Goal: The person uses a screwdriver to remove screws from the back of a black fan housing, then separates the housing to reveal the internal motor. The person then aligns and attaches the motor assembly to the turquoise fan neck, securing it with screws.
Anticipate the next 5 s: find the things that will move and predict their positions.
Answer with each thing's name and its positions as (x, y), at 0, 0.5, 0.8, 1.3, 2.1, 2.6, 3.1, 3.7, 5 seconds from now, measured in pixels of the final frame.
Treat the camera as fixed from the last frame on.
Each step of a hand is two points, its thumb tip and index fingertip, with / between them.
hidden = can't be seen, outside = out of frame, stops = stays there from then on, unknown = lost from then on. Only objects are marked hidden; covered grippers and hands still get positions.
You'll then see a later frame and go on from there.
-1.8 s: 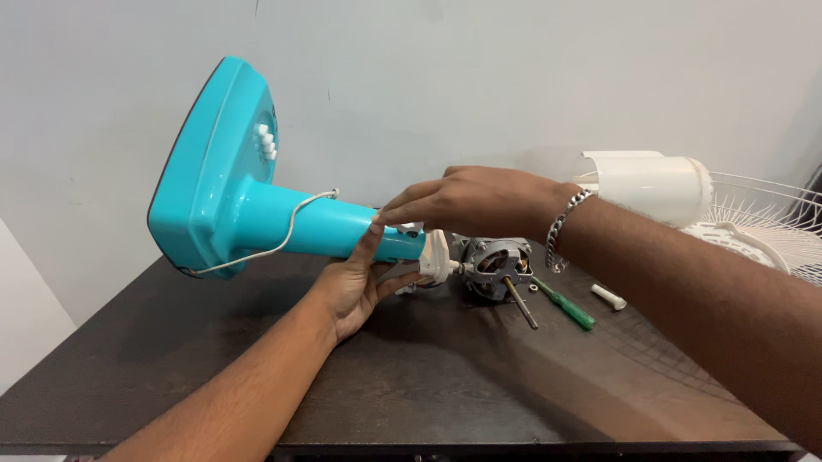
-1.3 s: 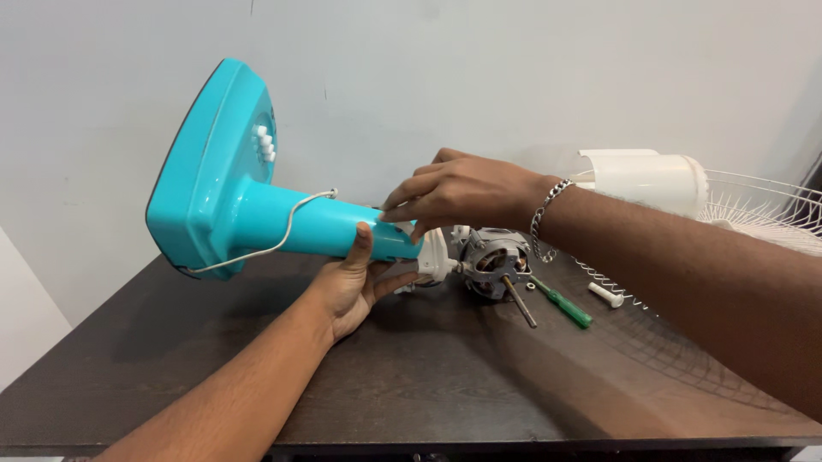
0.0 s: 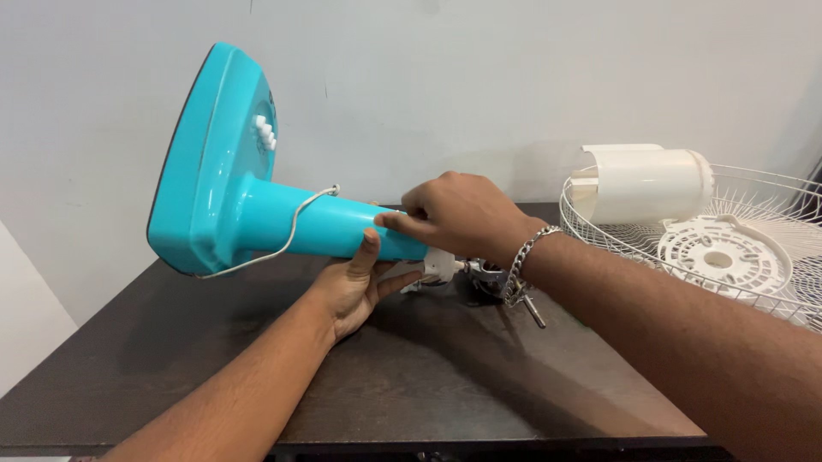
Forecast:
turquoise fan stand: (254, 201) (255, 201) (254, 200) (256, 201) (259, 201) (261, 201) (259, 201) (264, 200) (278, 207)
fan motor assembly: (489, 278) (489, 278) (489, 278) (489, 278) (489, 278) (489, 278) (489, 278) (489, 278) (515, 256)
white wing knob: (398, 214) (408, 228) (396, 222) (412, 226) (411, 227) (407, 223) (411, 225) (411, 227) (387, 214)
left hand: (371, 236)/(403, 229) (371, 237)/(403, 230) (372, 235)/(406, 232) (371, 232)/(399, 229) (376, 234)/(404, 230) (374, 232)/(402, 229) (377, 235)/(401, 230) (378, 234)/(401, 230) (402, 236)/(413, 236)
right hand: (392, 225)/(428, 232) (417, 255)/(399, 229) (385, 233)/(390, 217) (429, 246)/(385, 222) (407, 260)/(389, 233) (398, 236)/(399, 213) (431, 245)/(382, 227) (398, 252)/(411, 222) (493, 282)/(509, 224)

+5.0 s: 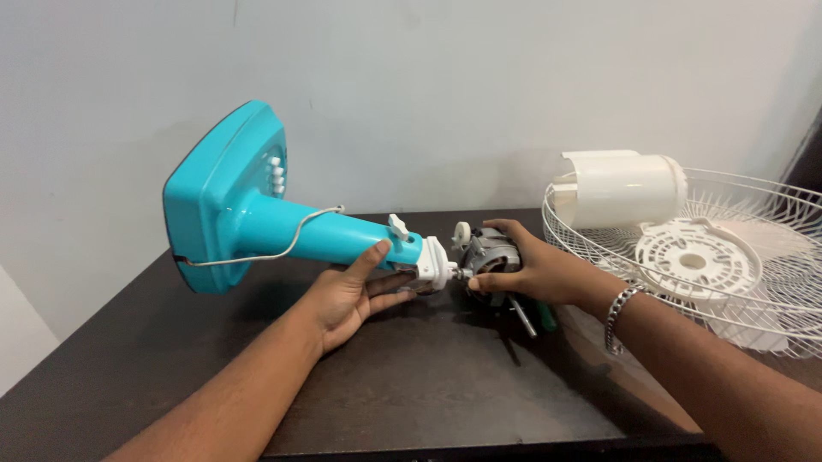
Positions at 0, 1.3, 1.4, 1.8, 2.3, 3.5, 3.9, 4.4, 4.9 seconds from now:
turquoise fan stand: (259, 218) (219, 224) (214, 225) (198, 225) (185, 231) (165, 236) (173, 231) (190, 252) (185, 247)
fan motor assembly: (491, 262) (475, 222) (472, 214) (477, 213) (472, 224) (470, 243) (456, 267) (453, 285) (445, 295)
left hand: (383, 244)/(396, 243) (366, 241)/(374, 234) (359, 237)/(368, 231) (357, 241)/(369, 234) (321, 218)/(357, 227) (345, 240)/(348, 237) (348, 245)/(352, 230) (344, 248)/(351, 241) (344, 260)/(341, 231)
right hand: (474, 287)/(490, 230) (444, 277)/(468, 190) (441, 270)/(465, 184) (466, 242)/(490, 180) (454, 277)/(485, 184) (465, 291)/(482, 195) (457, 302)/(460, 244) (479, 307)/(453, 271) (523, 283)/(520, 276)

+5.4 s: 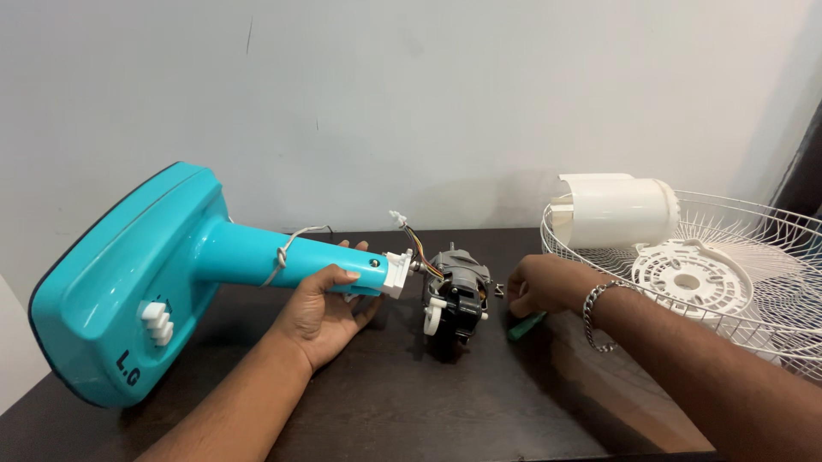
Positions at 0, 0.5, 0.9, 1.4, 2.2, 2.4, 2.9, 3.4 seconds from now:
small metal nut: (511, 305) (505, 221) (378, 264) stops
right hand: (518, 312)/(515, 303) (486, 249)/(493, 238) (393, 280)/(391, 266) (389, 271)/(389, 262) (390, 280)/(395, 255) (386, 294)/(369, 242) (388, 268)/(391, 250) (380, 263)/(380, 255)

